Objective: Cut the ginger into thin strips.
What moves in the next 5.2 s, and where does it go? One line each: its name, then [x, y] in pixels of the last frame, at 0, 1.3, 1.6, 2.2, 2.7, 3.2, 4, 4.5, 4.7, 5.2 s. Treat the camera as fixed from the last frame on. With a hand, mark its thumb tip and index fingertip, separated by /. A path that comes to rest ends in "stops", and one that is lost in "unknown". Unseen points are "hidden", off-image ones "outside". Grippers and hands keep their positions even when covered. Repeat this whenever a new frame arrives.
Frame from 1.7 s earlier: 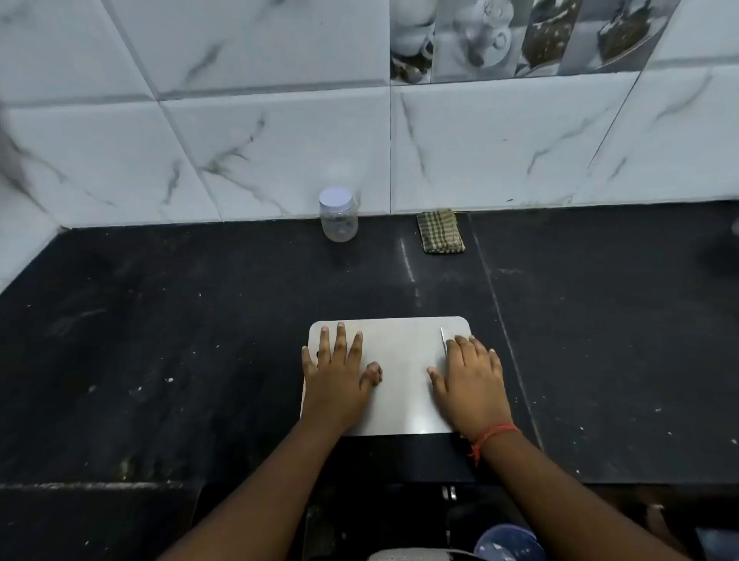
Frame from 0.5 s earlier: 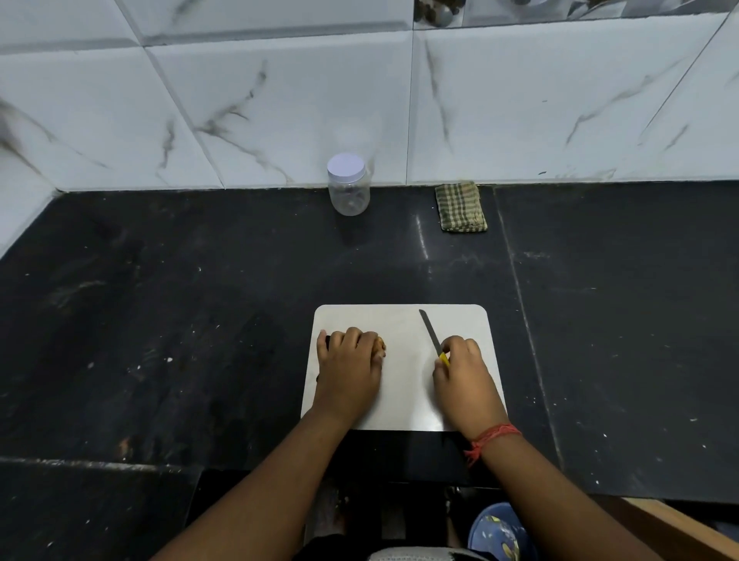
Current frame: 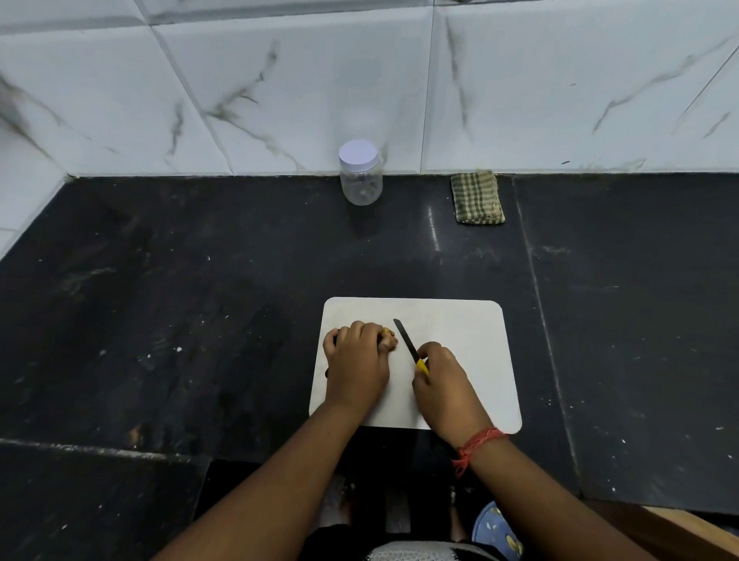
yellow-handled knife: [418, 360] [410, 363] [411, 364] [437, 368] [460, 348] [467, 338] [522, 333] [568, 345] [561, 344] [486, 329]
small ginger trimming: hidden hidden hidden [410, 346] [410, 346] [411, 345] [462, 349] [495, 351] stops
left hand: [380, 338]/[381, 340] [382, 342]/[379, 344] [382, 342]/[379, 345] [377, 341]/[375, 333] [398, 338]/[387, 331] [401, 339]/[398, 339] [468, 339]/[458, 340] [486, 337]/[487, 332] [465, 333]/[466, 328] [370, 335]/[375, 326]
right hand: [424, 368]/[416, 361] [421, 383]/[419, 385] [428, 390]/[420, 386] [432, 377]/[439, 395] [451, 356]/[447, 369] [461, 348]/[453, 358] [513, 338]/[504, 351] [557, 348]/[545, 360] [549, 345]/[538, 358] [479, 339]/[472, 349]

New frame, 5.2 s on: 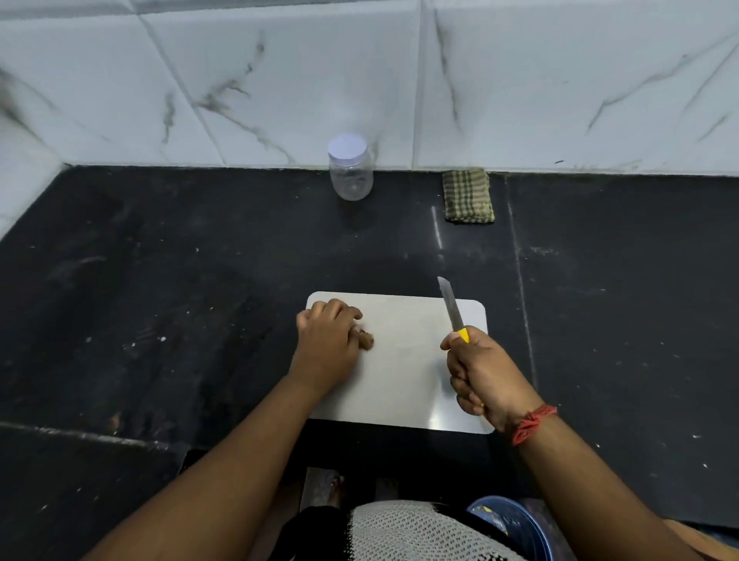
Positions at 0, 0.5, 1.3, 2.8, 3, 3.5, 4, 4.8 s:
yellow-handled knife: [460, 329] [423, 329] [400, 350] [377, 355] [374, 355] [374, 352] [373, 354] [387, 382]
left hand: [350, 331]/[355, 321] [360, 333]/[349, 341] [368, 340]/[363, 328] [363, 337]/[361, 329] [361, 338]/[359, 333] stops
right hand: [453, 338]/[445, 348] [417, 339]/[410, 349] [398, 359]/[400, 374] [377, 367]/[382, 374] [379, 375]/[378, 374] [386, 377]/[382, 372] [388, 381]/[381, 375] [407, 421]/[401, 400]

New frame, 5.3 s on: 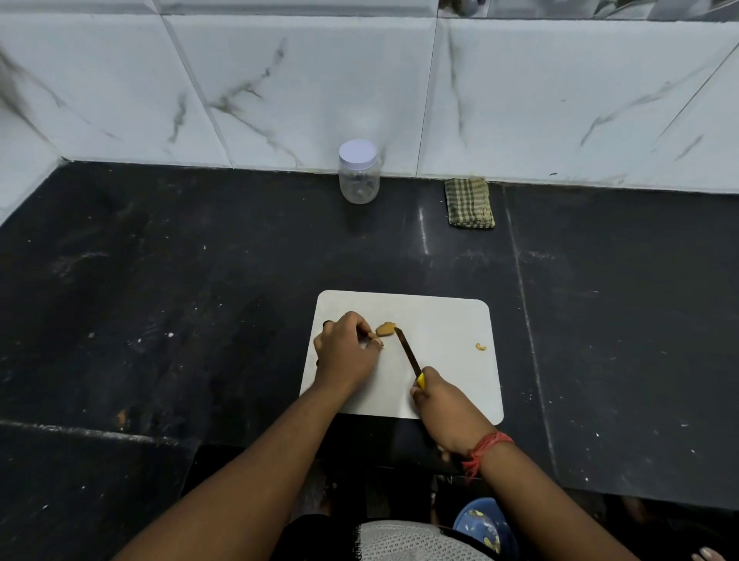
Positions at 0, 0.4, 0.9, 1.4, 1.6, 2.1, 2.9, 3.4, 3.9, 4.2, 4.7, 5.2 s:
yellow-handled knife: [418, 372] [422, 371] [433, 377] [437, 381] [436, 386] [427, 385] [420, 379] [417, 375] [413, 370] [415, 375] [431, 400] [444, 392]
piece of ginger: [386, 330] [386, 330] [388, 331] [393, 348] [398, 349] [401, 350] [401, 346] [400, 347] [396, 345] [396, 344] [397, 344] [414, 353]
left hand: [375, 337]/[369, 334] [373, 340]/[371, 335] [388, 353]/[391, 336] [388, 352]/[387, 344] [392, 353]/[393, 347] [393, 352]/[395, 343] [399, 350]/[395, 336] [401, 349]/[395, 338] [398, 349]/[392, 341] [394, 350]/[391, 342] [393, 349]/[394, 338] [404, 358]/[405, 343]
right hand: [416, 385]/[420, 392] [419, 384]/[423, 392] [429, 389]/[435, 400] [433, 392]/[438, 403] [434, 397]/[438, 408] [426, 398]/[430, 408] [423, 395]/[424, 399] [424, 394]/[423, 394] [425, 398]/[421, 390] [427, 405]/[423, 397] [440, 424]/[438, 426] [434, 403]/[440, 417]

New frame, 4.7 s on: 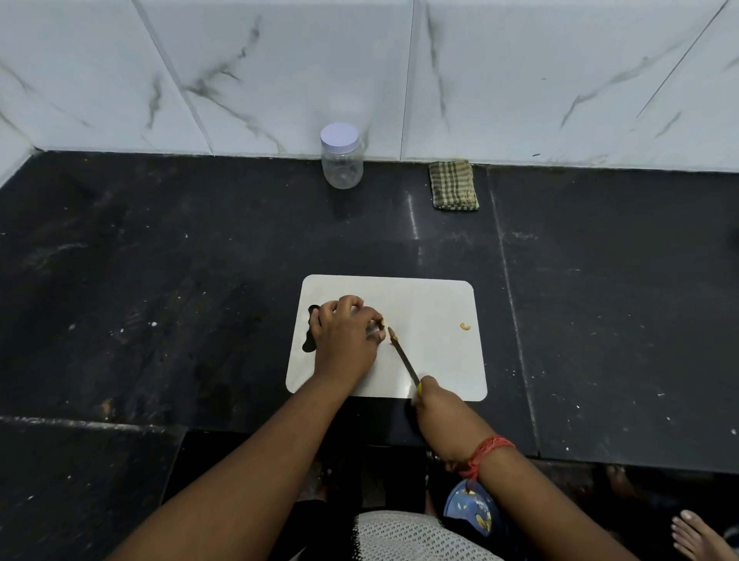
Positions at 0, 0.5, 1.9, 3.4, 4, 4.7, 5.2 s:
yellow-handled knife: [416, 379] [428, 370] [436, 336] [415, 350] [414, 356] [419, 355] [411, 348]
piece of ginger: [382, 326] [399, 334] [387, 324] [395, 320] stops
left hand: [379, 331]/[379, 321] [390, 339]/[391, 325] [388, 324]/[377, 322] [393, 324]/[387, 317] stops
right hand: [425, 402]/[423, 403] [418, 381]/[425, 394] [425, 345]/[427, 358] [413, 359]/[418, 369] [427, 385]/[422, 380] [420, 370]/[420, 376] [414, 364]/[415, 371]

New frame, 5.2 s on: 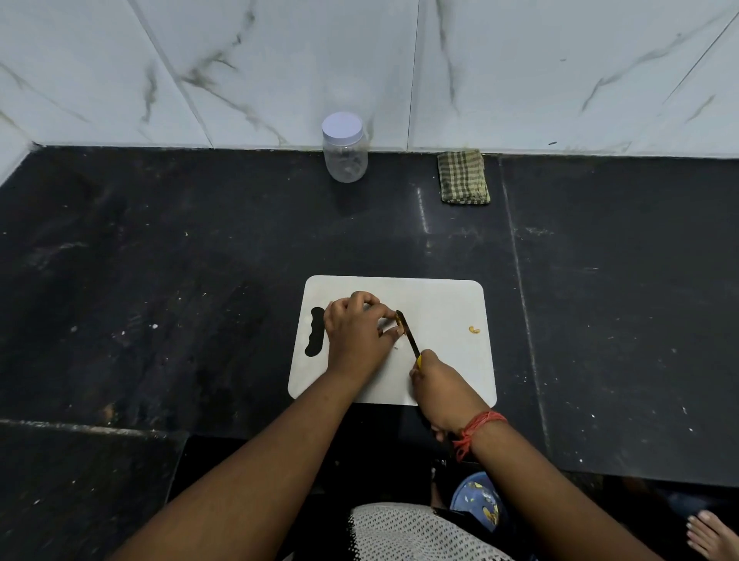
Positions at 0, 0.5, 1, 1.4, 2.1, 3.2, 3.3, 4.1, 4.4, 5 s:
yellow-handled knife: [417, 354] [415, 353] [425, 371] [431, 370] [430, 354] [413, 350] [412, 351] [412, 350] [410, 348] [414, 364]
right hand: [420, 370]/[421, 379] [431, 382]/[426, 377] [444, 407]/[434, 394] [433, 387]/[435, 392] [430, 370]/[432, 380] [427, 375]/[421, 372] [428, 375]/[421, 372] [419, 367]/[418, 369] [424, 373]/[416, 368] [432, 394]/[422, 385]

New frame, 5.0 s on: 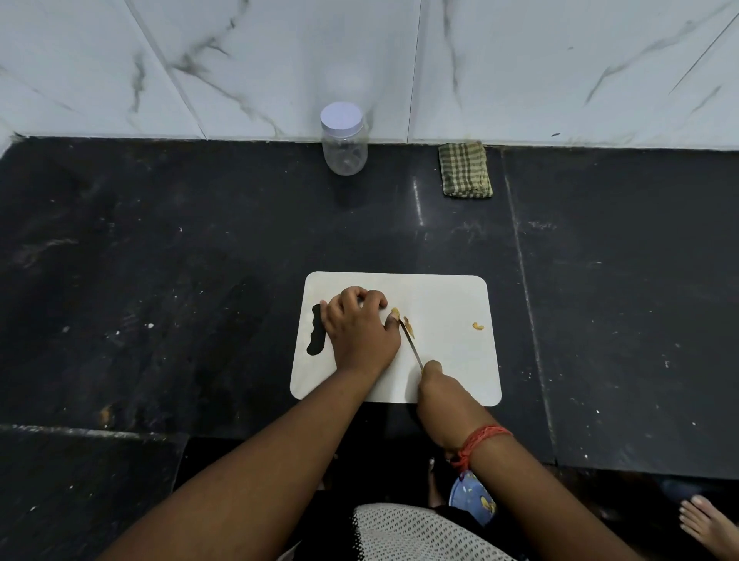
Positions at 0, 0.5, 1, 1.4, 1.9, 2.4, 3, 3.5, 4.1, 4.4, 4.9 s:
yellow-handled knife: [419, 362] [421, 353] [415, 350] [414, 349] [420, 359] [431, 370] [437, 361] [443, 356] [443, 356] [444, 356] [444, 367]
left hand: [391, 315]/[383, 308] [390, 312]/[383, 306] [389, 316]/[383, 306] [390, 316]/[384, 307] [390, 316]/[384, 307] [388, 316]/[383, 306] [392, 323]/[390, 316] [398, 328]/[396, 316] [394, 331]/[389, 329] [402, 342]/[391, 347] [396, 353]/[394, 343]
right hand: [437, 393]/[427, 383] [427, 370]/[427, 376] [425, 370]/[421, 370] [429, 373]/[421, 369] [435, 387]/[427, 378] [435, 387]/[439, 393] [435, 372]/[440, 384] [439, 366]/[443, 378] [438, 366]/[443, 378] [439, 365]/[444, 378] [439, 377]/[445, 390]

